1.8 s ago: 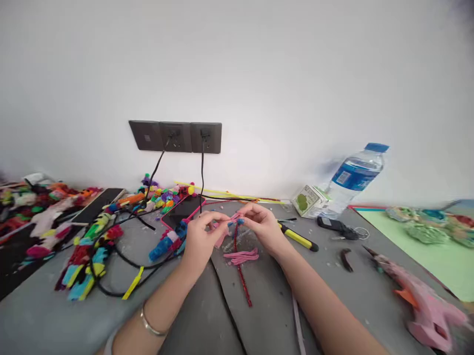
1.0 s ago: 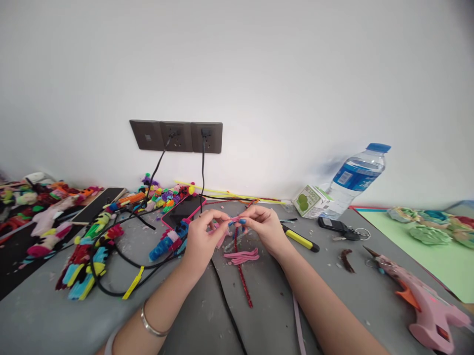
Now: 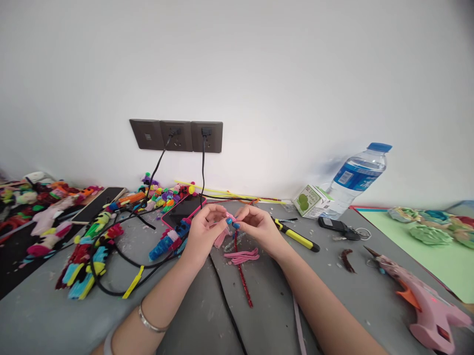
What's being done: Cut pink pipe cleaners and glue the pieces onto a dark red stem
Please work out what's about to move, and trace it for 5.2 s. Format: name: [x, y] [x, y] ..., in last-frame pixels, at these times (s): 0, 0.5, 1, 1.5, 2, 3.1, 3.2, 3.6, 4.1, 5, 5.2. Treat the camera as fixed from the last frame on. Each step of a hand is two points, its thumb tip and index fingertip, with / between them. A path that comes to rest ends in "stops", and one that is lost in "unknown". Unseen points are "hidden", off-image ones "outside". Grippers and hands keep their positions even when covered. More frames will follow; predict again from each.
folded pink pipe cleaner piece: [229, 223] [231, 222] [231, 222] [232, 222] [232, 222] [229, 220] [229, 220] [226, 220] [221, 230] [226, 227] [227, 226]
pink hot glue gun: [424, 301] [424, 301] [424, 301] [424, 301] [424, 301] [424, 301] [424, 301] [424, 301] [424, 301] [431, 300] [469, 288]
left hand: [231, 217]/[225, 214] [235, 219]/[231, 221] [235, 218]/[224, 220] [234, 222]/[230, 218] [235, 221]/[231, 224] [230, 216]/[226, 221] [229, 215]/[226, 220] [226, 214]/[224, 217] [223, 213]/[219, 213] [231, 219]/[229, 217] [233, 220]/[227, 220]
right hand: [233, 223]/[238, 224] [235, 219]/[235, 217] [236, 219]/[238, 222] [236, 216]/[237, 219] [235, 217]/[235, 219] [235, 217]/[238, 220] [235, 218]/[238, 221] [234, 220]/[237, 222] [269, 209]/[268, 216] [414, 303]/[430, 333] [432, 297]/[428, 306]

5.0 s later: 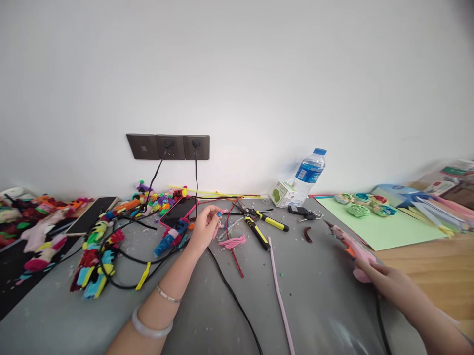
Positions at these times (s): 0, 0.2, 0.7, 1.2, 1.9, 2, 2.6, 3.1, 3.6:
pink hot glue gun: [357, 251] [368, 236] [267, 189] [263, 200] [258, 207] [258, 206] [259, 204] [257, 204] [255, 207]
left hand: [223, 213]/[221, 212] [225, 213]/[219, 214] [221, 214]/[219, 211] [220, 215]/[217, 219] [215, 218]/[218, 219] stops
right hand: [348, 256]/[358, 274] [352, 246]/[351, 253] [269, 194]/[262, 207] [262, 205]/[258, 217] [256, 216]/[264, 231] [257, 215]/[269, 231] [260, 211]/[267, 227] [258, 213]/[265, 229] [255, 216]/[257, 228]

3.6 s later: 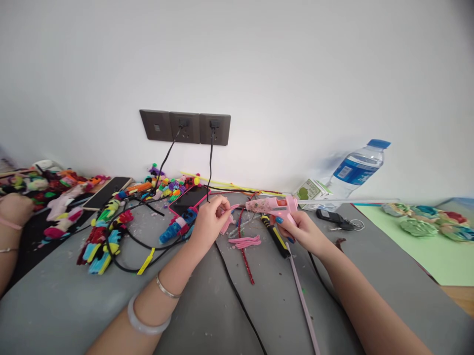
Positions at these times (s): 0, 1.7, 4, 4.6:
pink hot glue gun: [276, 205] [287, 198] hidden [393, 282]
right hand: [275, 216]/[276, 229] [286, 205]/[283, 220] unknown

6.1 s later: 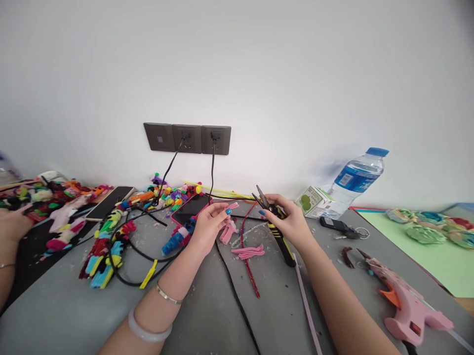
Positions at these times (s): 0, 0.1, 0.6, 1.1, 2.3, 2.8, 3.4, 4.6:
yellow and black pliers: [276, 216] [272, 217] [259, 222] [261, 222] [261, 222] [265, 214] [271, 214] [293, 231]
left hand: [232, 210]/[227, 206] [230, 209]/[226, 205] [230, 209]/[228, 207] [234, 210]/[230, 209] [236, 212]/[232, 211] [230, 210]/[226, 208] [230, 212]/[227, 209] [230, 218]/[234, 217]
right hand: [262, 210]/[261, 200] [260, 212]/[257, 202] [244, 223]/[242, 215] [247, 220]/[245, 216] [247, 219]/[246, 219] [255, 210]/[251, 207] [262, 211]/[260, 203] [253, 209]/[249, 210]

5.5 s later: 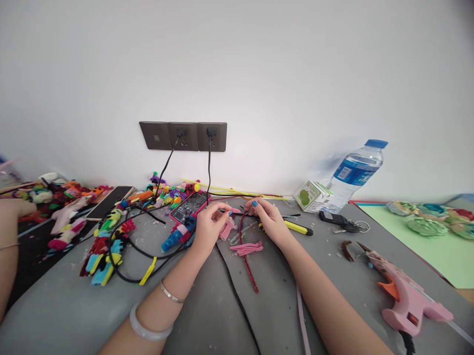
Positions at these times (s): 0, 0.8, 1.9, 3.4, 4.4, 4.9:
folded pink pipe cleaner piece: [230, 220] [230, 221] [234, 216] [234, 216] [237, 215] [239, 216]
left hand: [228, 212]/[231, 211] [230, 213]/[232, 213] [232, 215]/[233, 215] [230, 216]/[234, 215] [233, 218]/[238, 212] [236, 216]/[239, 215]
right hand: [252, 201]/[246, 209] [249, 203]/[248, 211] [244, 212]/[243, 214] [243, 213]/[241, 212] [242, 217]/[241, 216] [246, 216]/[244, 216]

